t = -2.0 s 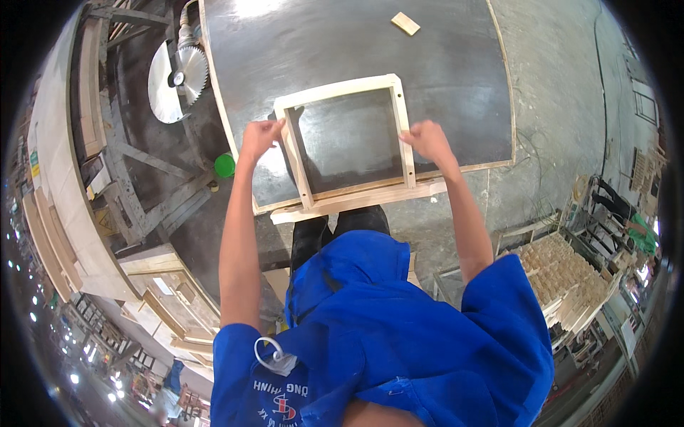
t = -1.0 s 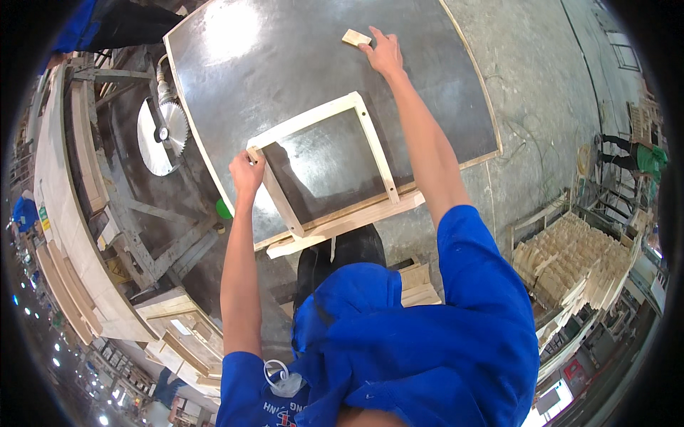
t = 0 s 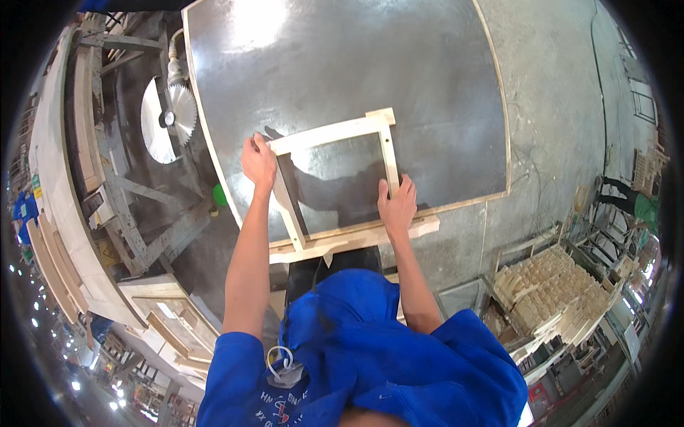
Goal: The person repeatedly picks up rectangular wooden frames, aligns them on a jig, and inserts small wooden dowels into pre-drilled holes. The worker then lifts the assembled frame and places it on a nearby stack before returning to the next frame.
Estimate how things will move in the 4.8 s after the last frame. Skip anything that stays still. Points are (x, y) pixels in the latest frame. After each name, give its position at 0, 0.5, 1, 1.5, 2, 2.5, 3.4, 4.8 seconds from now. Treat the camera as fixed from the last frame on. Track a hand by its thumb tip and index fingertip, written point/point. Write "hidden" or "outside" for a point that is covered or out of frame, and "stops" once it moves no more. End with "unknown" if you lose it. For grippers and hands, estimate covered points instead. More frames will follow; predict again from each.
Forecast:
wooden chair side frame: (338, 186) (335, 185) (337, 188) (339, 188) (339, 195) (141, 320) (193, 331) (191, 335)
small wooden block: (381, 115) (374, 104) (394, 64) (394, 64) (394, 64) (394, 64) hidden hidden
thin wooden marking stick: hidden hidden hidden hidden hidden hidden (157, 333) (192, 341)
left hand: (259, 134)/(259, 142) (256, 129)/(261, 142) (273, 150)/(249, 144) (276, 167)/(244, 161) (362, 246)/(363, 236) (159, 389)/(147, 360) (234, 355)/(233, 352) (197, 344)/(198, 354)
right hand: (381, 184)/(404, 179) (389, 100)/(411, 96) (380, 129)/(394, 127) (395, 199)/(409, 191) (419, 243)/(419, 244) (208, 310)/(208, 292) (179, 317)/(176, 307) (189, 350)/(193, 348)

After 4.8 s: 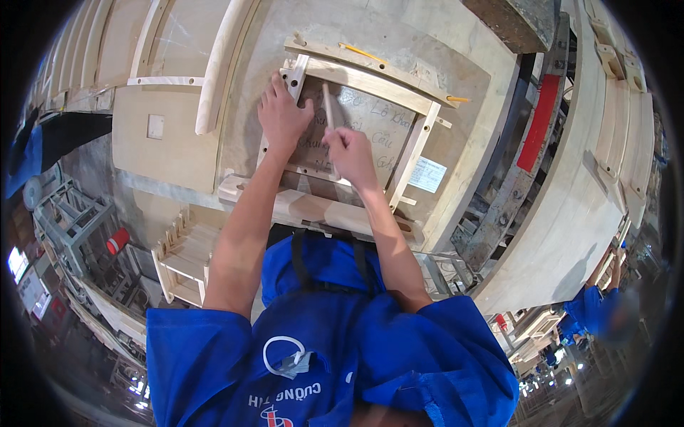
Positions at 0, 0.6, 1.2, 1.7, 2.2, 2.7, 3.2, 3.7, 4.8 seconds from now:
thin wooden marking stick: (330, 126) (335, 117) (324, 106) (322, 105) (317, 111) (390, 153) (396, 145) (389, 138) (415, 51)
left hand: (306, 103)/(275, 74) (304, 99)/(277, 74) (309, 89)/(277, 73) (311, 87)/(278, 76) (305, 88)/(278, 75) (305, 88)/(279, 73) (304, 88)/(278, 73) (304, 88)/(278, 73) (339, 128)/(320, 97)
right hand: (327, 135)/(327, 150) (332, 128)/(339, 142) (318, 105)/(323, 115) (319, 118)/(318, 119) (317, 134)/(320, 133) (385, 161)/(382, 169) (391, 150)/(390, 161) (390, 128)/(393, 137) (421, 48)/(417, 47)

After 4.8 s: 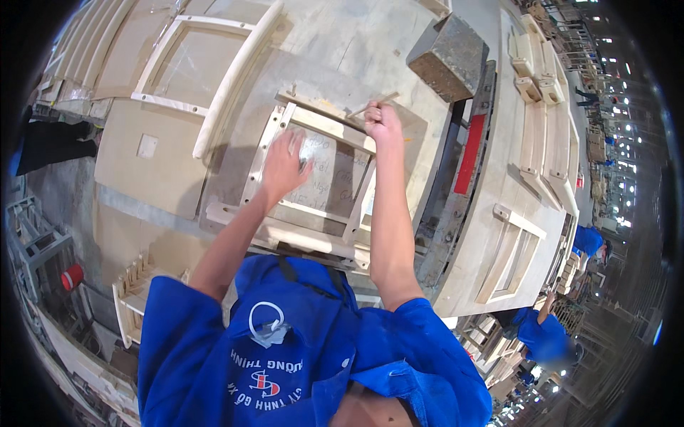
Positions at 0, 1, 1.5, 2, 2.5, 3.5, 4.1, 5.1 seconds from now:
wooden chair side frame: (312, 179) (187, 61) (191, 55) (191, 57) (185, 60) (194, 73) stops
wooden chair side frame: (511, 256) (511, 263) (512, 257) (509, 255) (506, 256) (401, 388) (353, 379) (355, 377)
left hand: (311, 165)/(298, 140) (258, 119)/(231, 108) (250, 57)/(232, 64) (248, 56)/(231, 64) (237, 68)/(223, 51) (376, 348)/(393, 345) (327, 368)/(338, 368) (351, 357)/(352, 348)
right hand: (374, 104)/(371, 102) (506, 251)/(522, 259) (490, 249)/(511, 257) (493, 250)/(512, 258) (493, 245)/(509, 255) (371, 409)/(376, 408) (332, 391)/(332, 389) (366, 387)/(359, 387)

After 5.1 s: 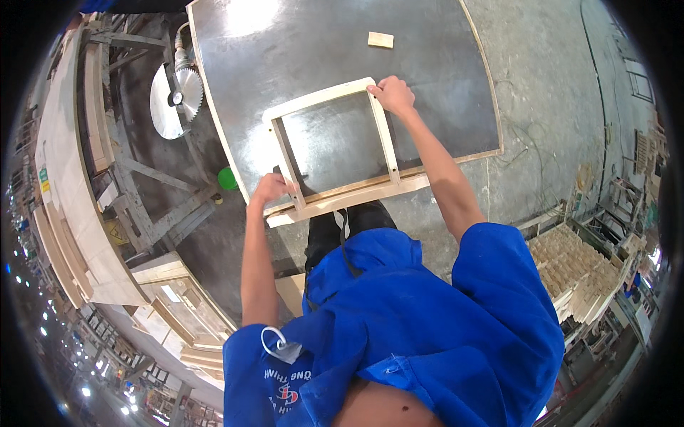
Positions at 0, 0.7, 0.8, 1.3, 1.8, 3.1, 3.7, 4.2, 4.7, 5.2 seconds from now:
wooden chair side frame: (333, 149) (332, 151) (334, 148) (313, 172) (167, 316) (196, 324) stops
thin wooden marking stick: (166, 338) (166, 338) (166, 338) (166, 338) (166, 338) (166, 338) (179, 349) (195, 333) (199, 329) (200, 326)
left hand: (294, 186)/(285, 183) (291, 129)/(271, 115) (341, 162)/(327, 141) (355, 213)/(336, 195) (204, 381)/(190, 368) (214, 343)/(219, 357) (209, 331)/(213, 338) stops
right hand: (367, 90)/(379, 95) (380, 140)/(393, 144) (389, 143)/(397, 148) (370, 205)/(371, 208) (200, 280)/(198, 265) (182, 316)/(179, 304) (179, 345)/(183, 346) (197, 332)/(202, 328) (199, 326)/(202, 326) (199, 324)/(203, 323)

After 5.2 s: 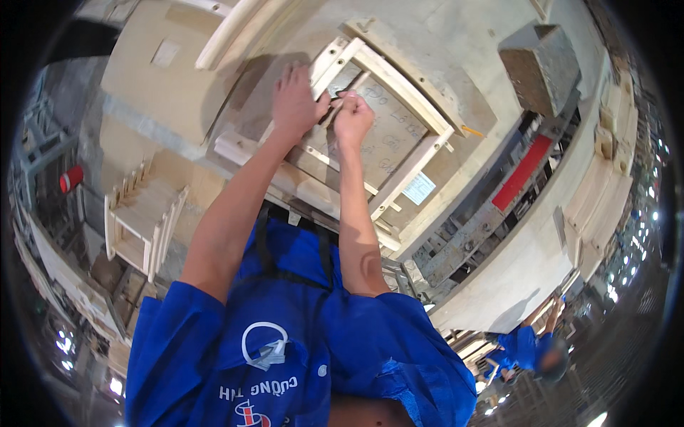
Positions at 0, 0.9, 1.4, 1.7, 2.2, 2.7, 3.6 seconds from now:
wooden chair side frame: (347, 133) (351, 135) (350, 132) (350, 134) (350, 134) (355, 148) (373, 136)
thin wooden marking stick: (344, 98) (415, 154) (403, 143) (404, 141) (414, 129) (427, 98) hidden
left hand: (323, 92)/(303, 67) (321, 92)/(302, 67) (321, 92)/(302, 68) (322, 90)/(302, 67) (320, 91)/(302, 66) (342, 157)/(343, 122) (341, 209)/(346, 194)
right hand: (347, 94)/(339, 97) (410, 160)/(401, 171) (404, 136)/(400, 144) (400, 136)/(401, 148) (414, 128)/(403, 134) (429, 90)/(423, 86) (511, 276)/(507, 260)

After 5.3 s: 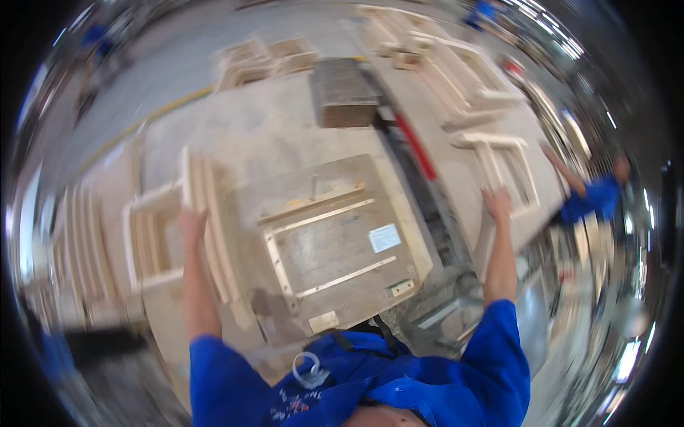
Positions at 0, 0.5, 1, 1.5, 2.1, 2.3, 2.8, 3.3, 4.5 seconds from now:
wooden chair side frame: (171, 233) (231, 263) hidden hidden hidden hidden hidden hidden hidden
wooden chair side frame: (500, 176) (507, 253) (514, 351) (483, 376) (484, 375) (485, 375) (479, 372) stops
small wooden block: hidden (523, 374) (523, 374) (523, 374) (523, 374) (523, 374) (521, 366) (508, 340) (507, 341)
left hand: (212, 208)/(195, 205) (366, 254)/(374, 233) (483, 369)/(493, 362) (456, 395)/(463, 391) (463, 372)/(462, 364) (464, 372)/(464, 363) (477, 360)/(477, 353) (477, 361)/(478, 354) (469, 369)/(470, 361)
right hand: (495, 189)/(513, 188) (491, 306)/(500, 302) (521, 371)/(522, 370) (494, 389)/(495, 386) (504, 376)/(500, 380) (505, 375)/(500, 380) (516, 365)/(519, 366) (503, 340)/(505, 333) (505, 338)/(511, 335)

